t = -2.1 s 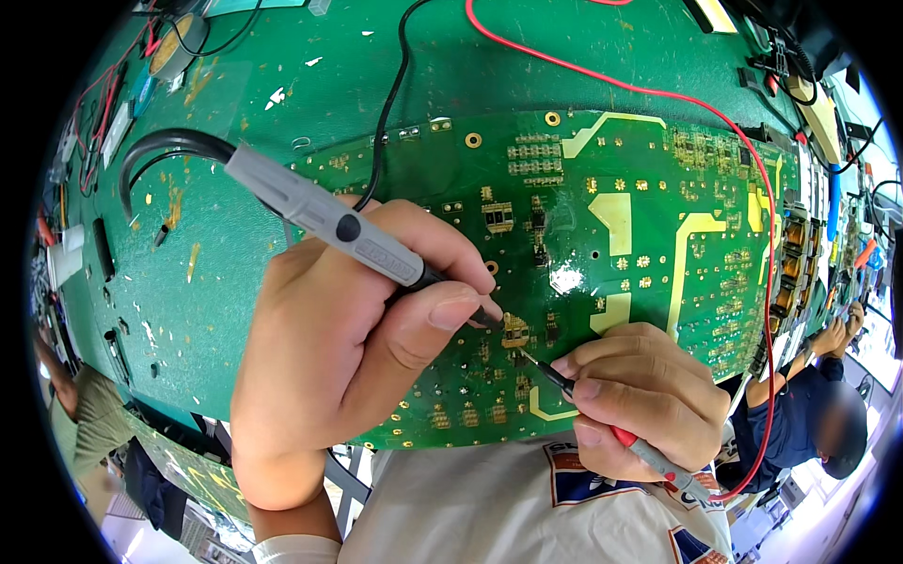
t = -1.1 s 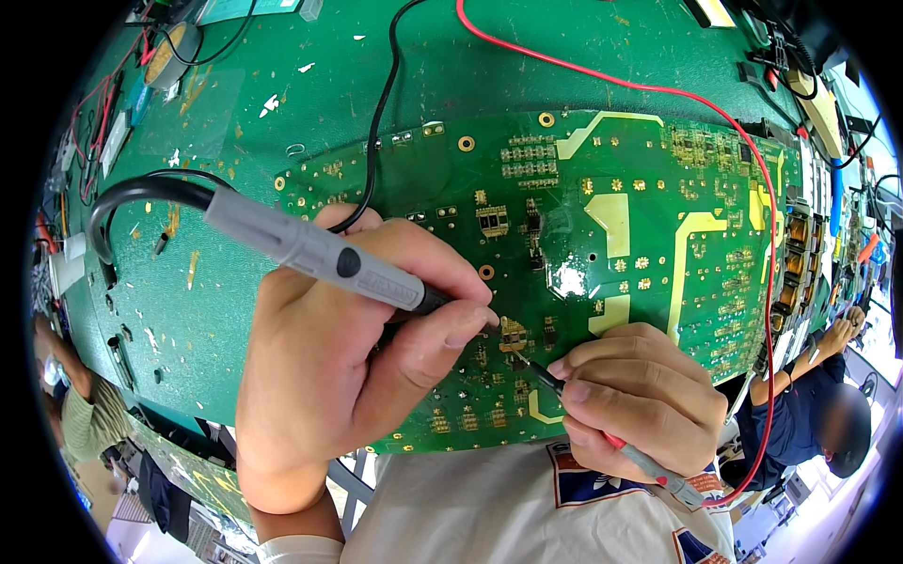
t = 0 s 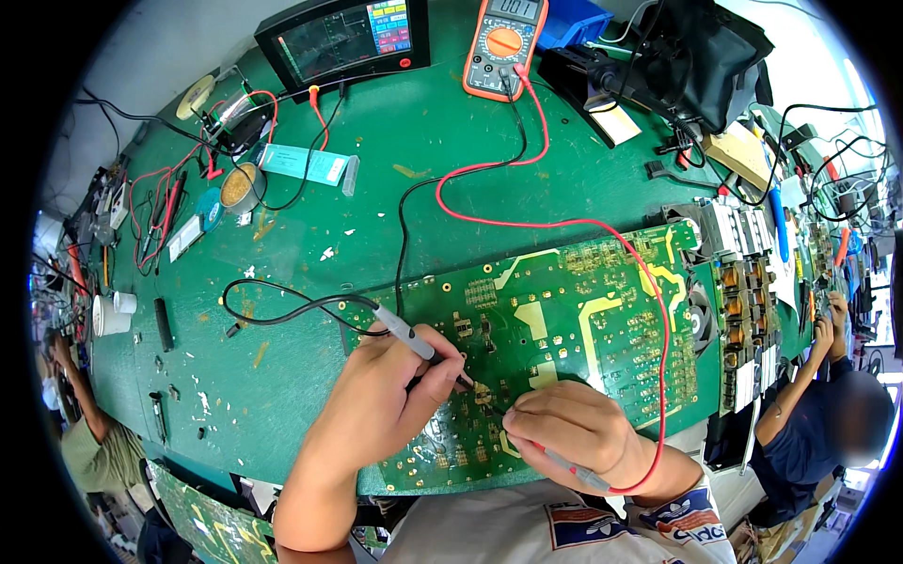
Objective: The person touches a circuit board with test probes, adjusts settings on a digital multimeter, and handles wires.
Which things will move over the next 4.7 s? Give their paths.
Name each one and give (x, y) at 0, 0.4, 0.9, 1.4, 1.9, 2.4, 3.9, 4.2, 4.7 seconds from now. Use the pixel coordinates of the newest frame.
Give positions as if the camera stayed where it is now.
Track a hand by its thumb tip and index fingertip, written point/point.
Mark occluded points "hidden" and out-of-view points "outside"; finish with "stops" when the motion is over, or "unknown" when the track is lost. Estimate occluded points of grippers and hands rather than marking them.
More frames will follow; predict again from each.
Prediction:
gray and black test probe: (420, 347) (440, 331) (440, 331) (416, 341) (361, 276) (364, 286) (361, 290) (366, 289) (392, 293)
gray and red test probe: (552, 455) (545, 446) (552, 451) (562, 453) (604, 436) (543, 382) (541, 386) (539, 394) (536, 409)
left hand: (451, 365)/(449, 362) (465, 352)/(455, 354) (467, 359)/(459, 356) (453, 368)/(448, 359) (393, 290)/(404, 289) (413, 293)/(418, 293) (421, 292)/(418, 296) (423, 293)/(422, 297) (429, 306)/(423, 296)
right hand: (523, 442)/(514, 418) (517, 428)/(507, 420) (521, 434)/(514, 420) (517, 433)/(513, 420) (566, 433)/(557, 408) (516, 369)/(507, 349) (518, 367)/(505, 352) (508, 372)/(503, 356) (501, 385)/(493, 360)

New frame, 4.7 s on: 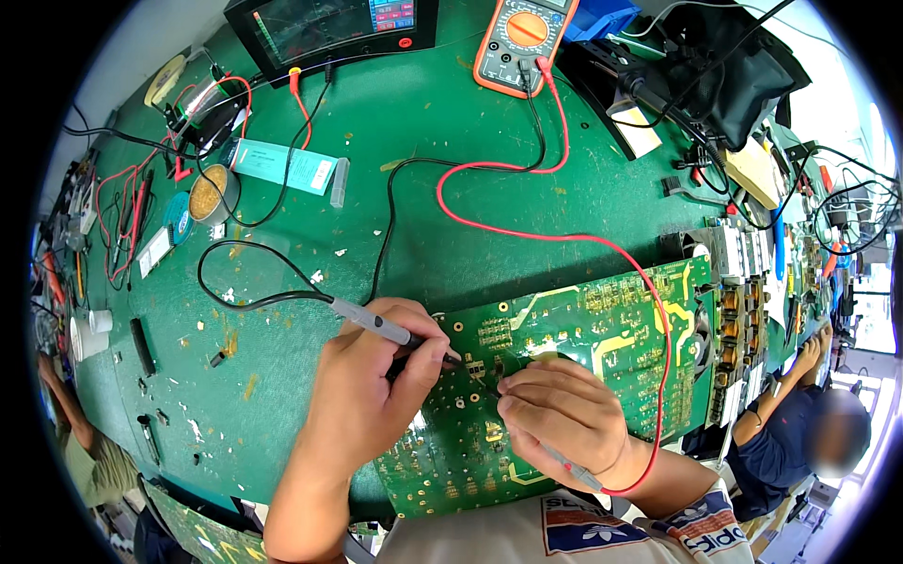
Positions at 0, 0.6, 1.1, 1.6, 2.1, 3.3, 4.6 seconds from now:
gray and black test probe: (395, 333) (396, 323) (387, 320) (375, 320) (379, 326) (400, 321) (399, 315)
gray and red test probe: (547, 450) (544, 437) (552, 437) (561, 439) (562, 438) (548, 441) (552, 428)
right hand: (510, 422)/(506, 404) (512, 411)/(510, 405) (519, 411)/(513, 406) (526, 402)/(523, 406) (528, 402)/(524, 405) (515, 410)/(512, 403) (519, 403)/(514, 399)

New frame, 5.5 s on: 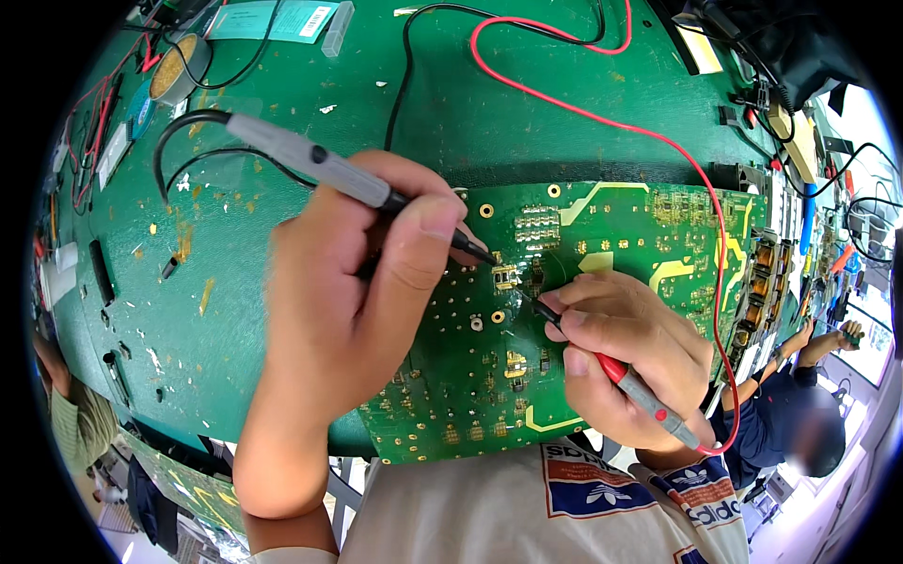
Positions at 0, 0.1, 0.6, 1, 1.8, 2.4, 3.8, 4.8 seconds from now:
gray and black test probe: (353, 180) (350, 186) (341, 196) (340, 195) (336, 191) (340, 174) (439, 311) (464, 300)
gray and red test probe: (621, 375) (621, 377) (621, 380) (618, 382) (614, 381) (626, 392) (605, 450) (599, 453)
right hand: (572, 335)/(573, 327) (575, 330)/(573, 326) (576, 338)/(576, 328) (572, 338)/(571, 328) (568, 333)/(566, 328) (578, 349)/(577, 346) (575, 405)/(576, 414) (558, 413)/(558, 405)

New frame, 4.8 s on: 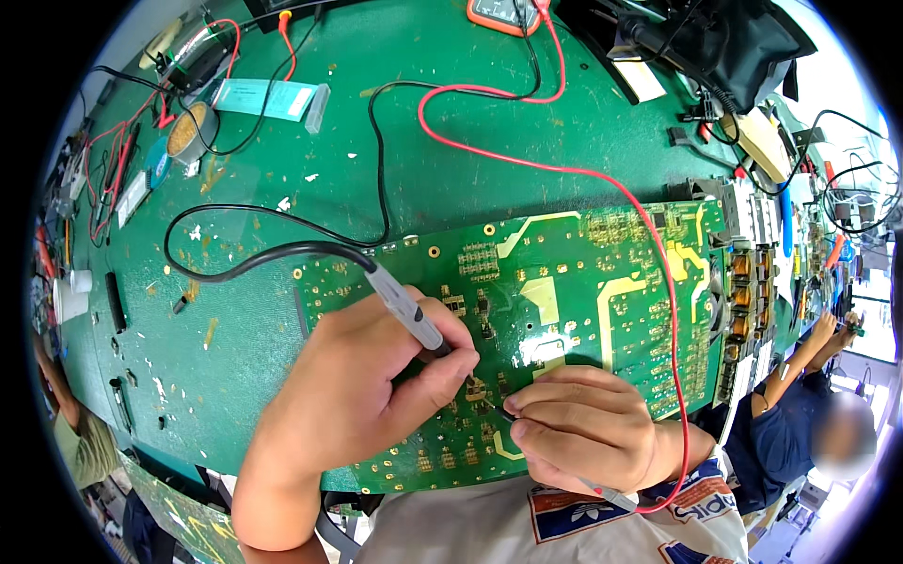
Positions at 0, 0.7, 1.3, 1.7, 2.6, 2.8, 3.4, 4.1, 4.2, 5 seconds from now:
gray and black test probe: (422, 327) (427, 318) (423, 279) (431, 280) (229, 238) (238, 234) (222, 226) (245, 208) (249, 200) (269, 424)
gray and red test probe: (571, 472) (567, 462) (580, 449) (583, 447) (594, 441) (588, 437) (595, 438) (604, 430) (613, 427) (482, 431)
left hand: (460, 358)/(454, 353) (465, 356)/(454, 351) (466, 335)/(443, 329) (464, 333)/(443, 327) (195, 203)/(244, 225) (199, 200)/(249, 220) (187, 200)/(238, 208) (204, 185)/(263, 188) (203, 184)/(265, 189) (301, 421)/(298, 393)
right hand: (527, 437)/(523, 426) (525, 432)/(525, 423) (532, 411)/(528, 413) (538, 418)/(534, 416) (552, 424)/(547, 408) (548, 424)/(544, 405) (554, 426)/(545, 406) (569, 423)/(576, 389) (573, 423)/(586, 386) (433, 426)/(427, 398)

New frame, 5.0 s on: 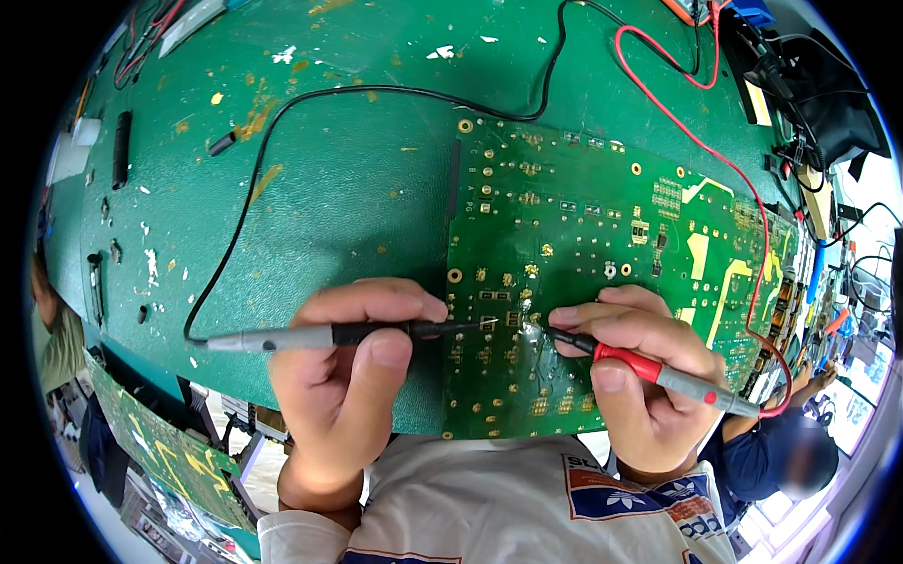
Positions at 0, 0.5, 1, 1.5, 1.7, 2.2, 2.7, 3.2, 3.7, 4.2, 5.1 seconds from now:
gray and black test probe: (339, 334) (356, 344) (358, 343) (359, 344) (359, 344) (358, 343) (360, 344) (351, 336) (349, 307) (351, 295) (361, 312)
gray and red test probe: (652, 371) (651, 376) (649, 374) (650, 375) (650, 375) (650, 375) (638, 379) (604, 364) (597, 337) (590, 326) (622, 343)
left hand: (398, 336)/(396, 294) (423, 358)/(408, 308) (432, 354)/(409, 309) (434, 353)/(414, 307) unknown

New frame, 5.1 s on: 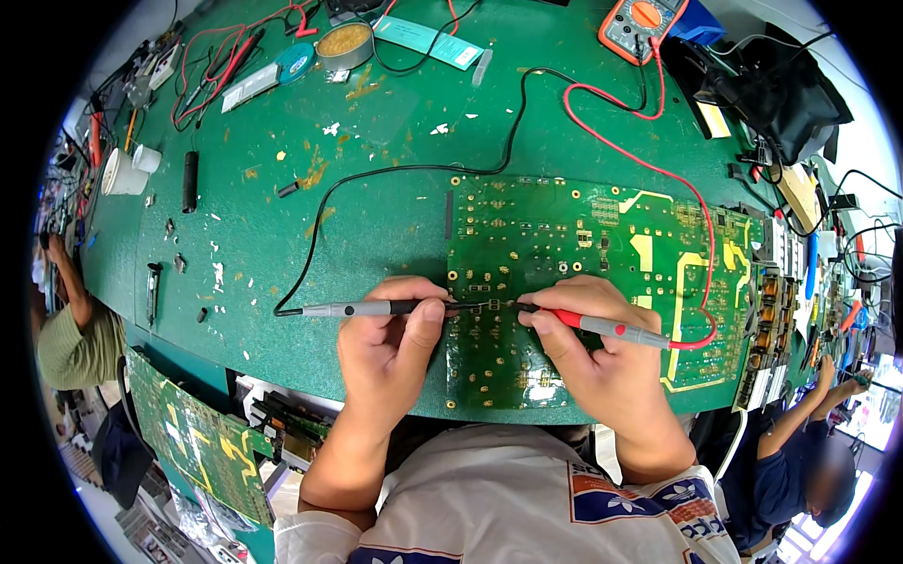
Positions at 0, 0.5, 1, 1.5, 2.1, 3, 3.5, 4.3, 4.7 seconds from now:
gray and black test probe: (391, 307) (391, 306) (384, 303) (383, 308) (383, 309) (385, 309) (388, 314) (387, 305) (397, 276)
gray and red test probe: (581, 321) (584, 324) (566, 321) (593, 328) (596, 330) (596, 331) (590, 335) (566, 318) (554, 305)
left hand: (435, 303)/(435, 290) (433, 304)/(435, 293) (424, 297)/(428, 289) (422, 306)/(427, 290) (422, 308)/(427, 293) (428, 309)/(431, 298) (429, 314)/(431, 297) (426, 304)/(428, 295) (437, 280)/(436, 277)

